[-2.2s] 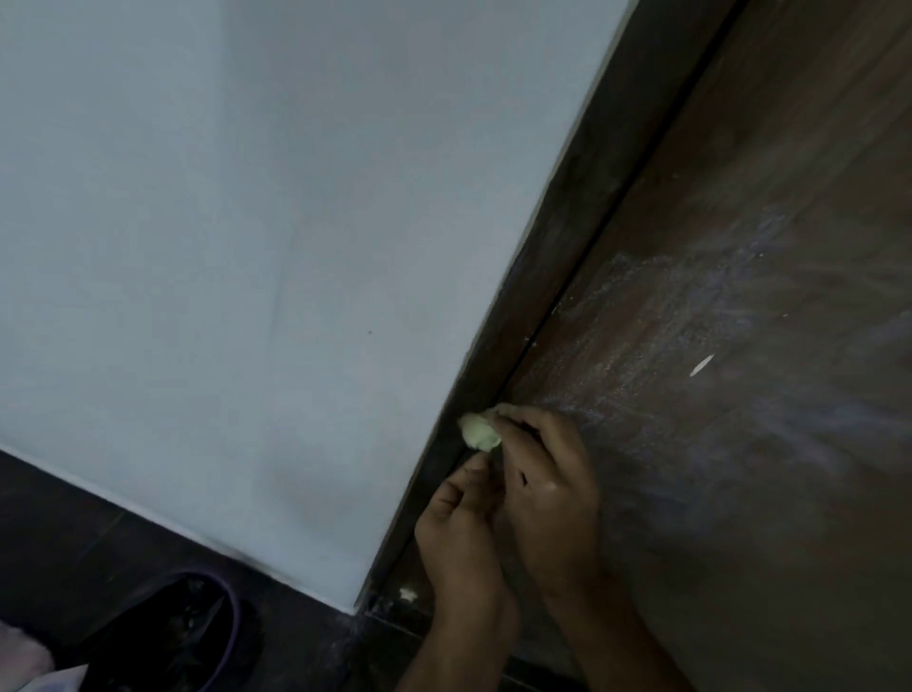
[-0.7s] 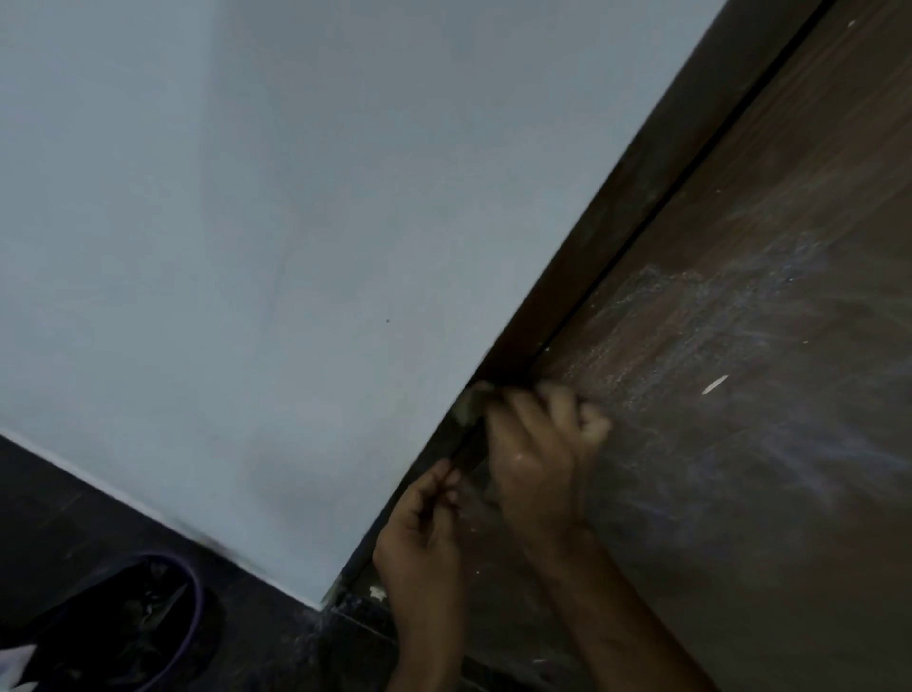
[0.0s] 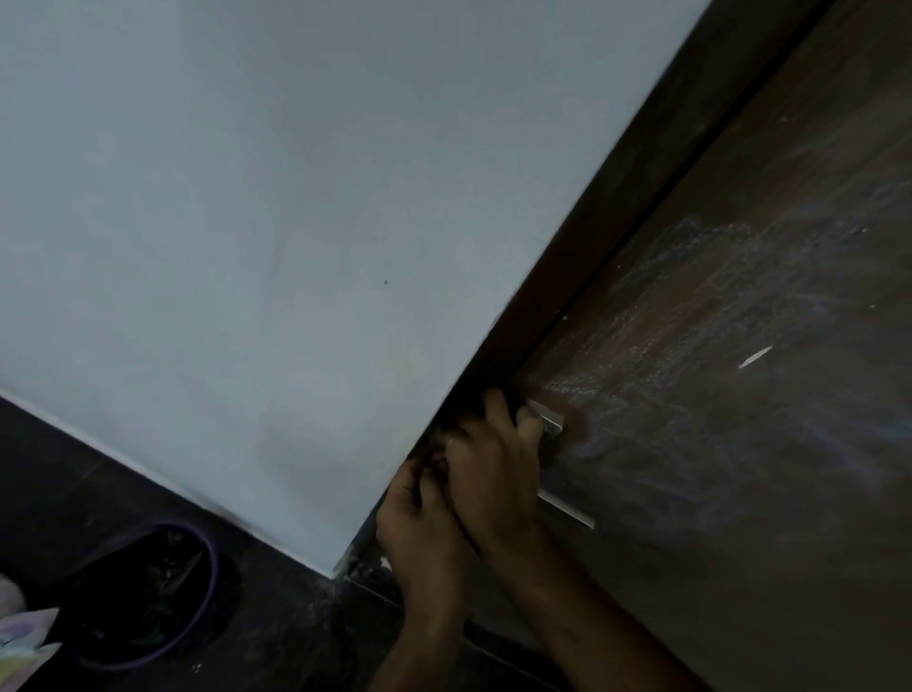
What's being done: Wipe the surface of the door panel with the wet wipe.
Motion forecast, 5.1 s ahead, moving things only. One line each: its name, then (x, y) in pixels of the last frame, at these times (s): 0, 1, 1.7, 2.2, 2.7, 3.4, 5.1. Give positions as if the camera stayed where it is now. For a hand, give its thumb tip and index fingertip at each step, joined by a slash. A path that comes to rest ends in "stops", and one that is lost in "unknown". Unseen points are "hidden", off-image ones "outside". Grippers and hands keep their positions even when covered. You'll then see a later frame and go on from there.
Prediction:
crumpled pale green wet wipe: (439, 438) (546, 270) (695, 248) (889, 136) (625, 279) (646, 332) outside
left hand: (428, 468)/(446, 445) (492, 443)/(512, 389) (571, 369)/(596, 295) (603, 357)/(635, 275) (619, 361)/(654, 301) (643, 368)/(643, 314) (712, 280)/(713, 244)
right hand: (443, 439)/(448, 444) (591, 262)/(583, 247) (759, 273)/(744, 253) outside (657, 307)/(678, 270) (671, 360)/(663, 341) outside

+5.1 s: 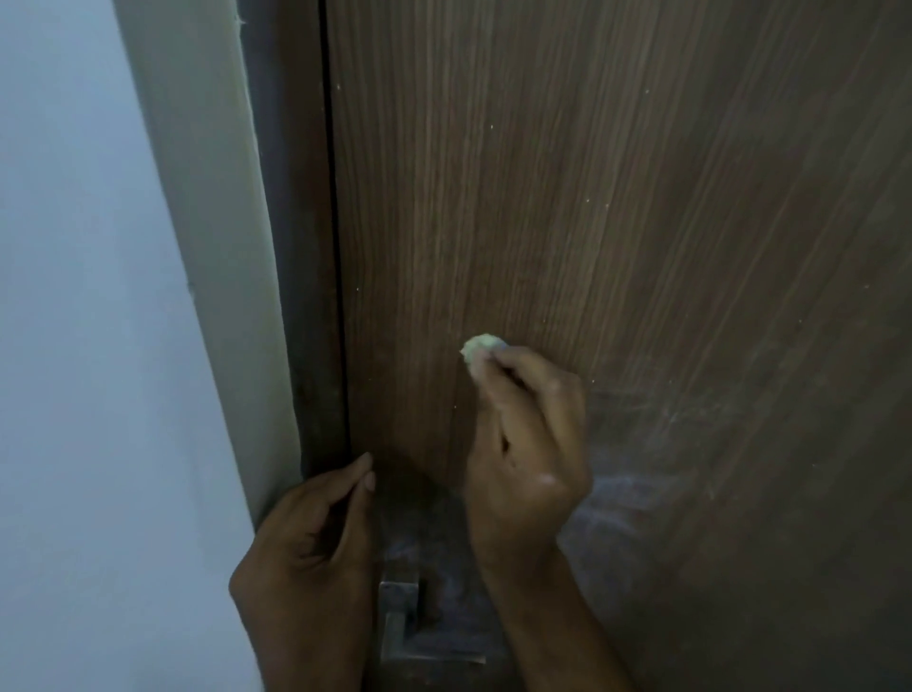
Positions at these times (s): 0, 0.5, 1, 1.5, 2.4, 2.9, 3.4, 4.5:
crumpled pale green wet wipe: (482, 350) (451, 443) (561, 443) (573, 413) (694, 419) (578, 456) (453, 499) (541, 487)
left hand: (378, 479)/(373, 454) (438, 496)/(444, 462) (458, 490)/(459, 465) (512, 477)/(514, 447) (479, 508)/(479, 481) (459, 509)/(457, 488) (420, 530)/(416, 499) (520, 521)/(514, 500)
right hand: (473, 380)/(481, 355) (452, 476)/(452, 441) (567, 472)/(566, 449) (574, 436)/(574, 415) (676, 454)/(674, 423) (568, 469)/(554, 461) (466, 536)/(461, 512) (547, 518)/(552, 492)

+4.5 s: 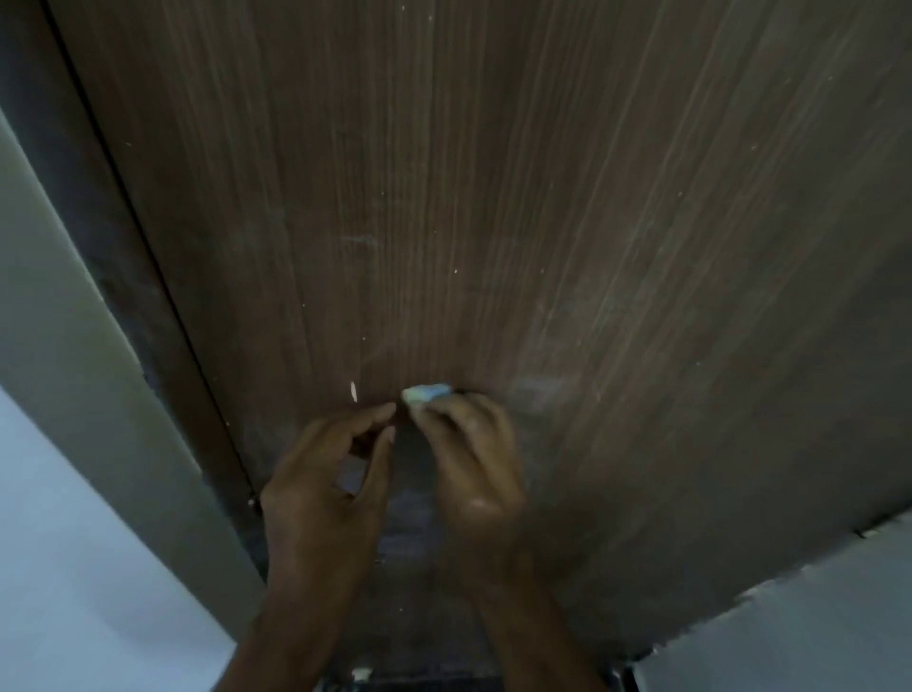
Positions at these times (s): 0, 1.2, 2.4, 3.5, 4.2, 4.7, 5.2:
crumpled pale green wet wipe: (425, 394) (521, 421) (485, 429) (534, 448) (513, 455) (440, 459) (400, 494)
left hand: (390, 426)/(386, 407) (404, 447)/(405, 426) (415, 469)/(412, 445) (442, 474)/(442, 441) (441, 542)/(447, 512) (392, 531)/(397, 499) (368, 516)/(365, 486)
right hand: (431, 424)/(434, 398) (524, 438)/(523, 423) (490, 443)/(489, 439) (542, 461)/(531, 463) (516, 468)/(510, 470) (445, 482)/(444, 468) (417, 506)/(399, 494)

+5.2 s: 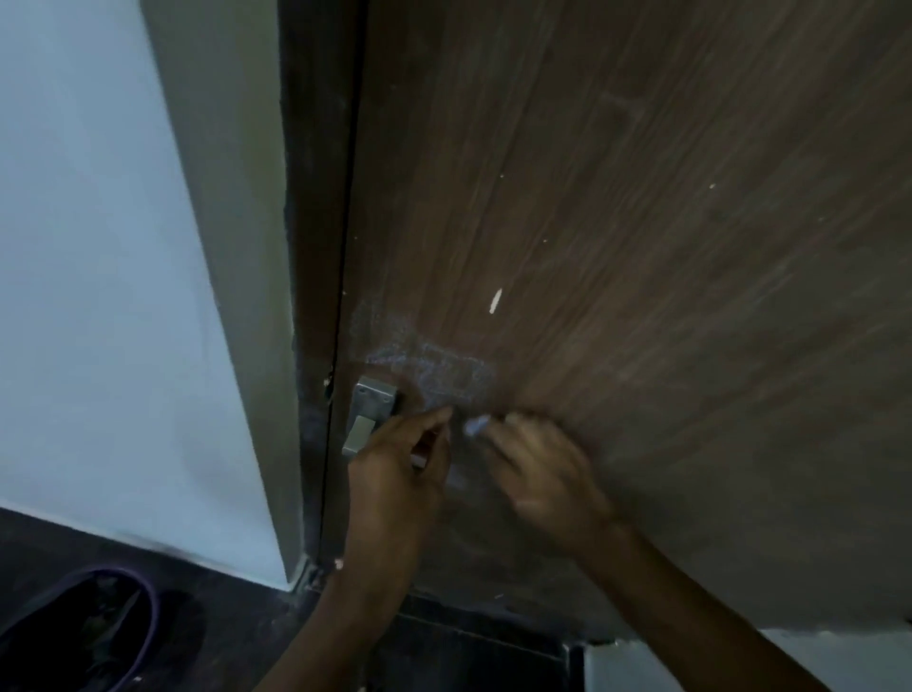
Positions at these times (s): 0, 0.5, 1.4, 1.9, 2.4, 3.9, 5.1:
crumpled pale green wet wipe: (476, 425) (442, 449) (371, 252) (427, 437) (414, 434) (351, 459) (432, 440)
left hand: (444, 436)/(449, 406) (397, 447)/(395, 412) (354, 454)/(352, 421) (369, 492)/(373, 480) (419, 462)/(424, 449) (347, 465)/(342, 460) (373, 487)/(380, 472)
right hand: (492, 443)/(474, 425) (457, 458)/(450, 450) (401, 272)/(375, 252) (448, 455)/(435, 440) (436, 467)/(424, 435) (447, 518)/(441, 511) (432, 456)/(430, 459)

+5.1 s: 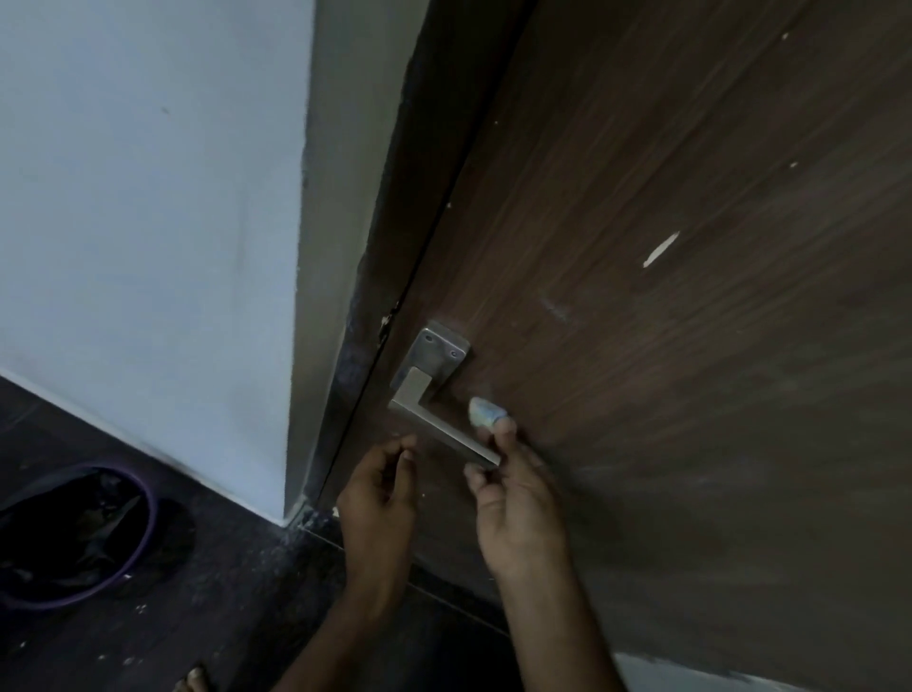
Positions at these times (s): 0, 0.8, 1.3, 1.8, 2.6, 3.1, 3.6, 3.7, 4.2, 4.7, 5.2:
crumpled pale green wet wipe: (486, 414) (504, 472) (583, 472) (641, 489) (784, 468) (703, 379) (462, 403) (474, 386) (488, 290) (448, 283) (379, 234)
left hand: (408, 451)/(418, 437) (443, 488)/(463, 469) (515, 491)/(542, 475) (535, 496)/(558, 473) (587, 492)/(616, 465) (484, 448)/(512, 420) (427, 419)/(443, 389) (422, 419)/(439, 387) (418, 417)/(440, 382) (392, 391)/(415, 358) (347, 426)/(366, 391)
right hand: (482, 432)/(480, 435) (489, 478)/(488, 475) (569, 478)/(561, 474) (614, 488)/(611, 489) (736, 472)/(750, 470) (673, 404)/(689, 388) (478, 418)/(472, 403) (498, 393)/(488, 381) (509, 304)/(501, 280) (487, 301)/(473, 280) (442, 253)/(424, 247)

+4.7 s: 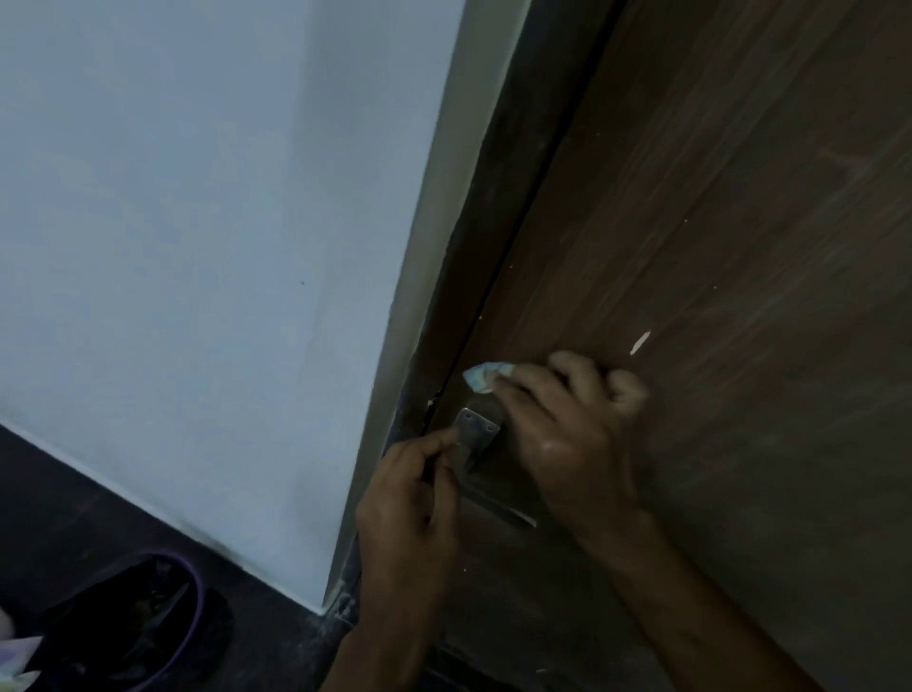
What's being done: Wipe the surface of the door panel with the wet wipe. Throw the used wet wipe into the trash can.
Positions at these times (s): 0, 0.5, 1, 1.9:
crumpled pale green wet wipe: (486, 377) (438, 348) (161, 545) outside
left hand: (442, 459)/(459, 431) (405, 491)/(420, 460) (154, 525)/(165, 497) outside
right hand: (513, 383)/(501, 367) (476, 349)/(461, 345) (206, 533)/(211, 532) (5, 558)/(45, 544)

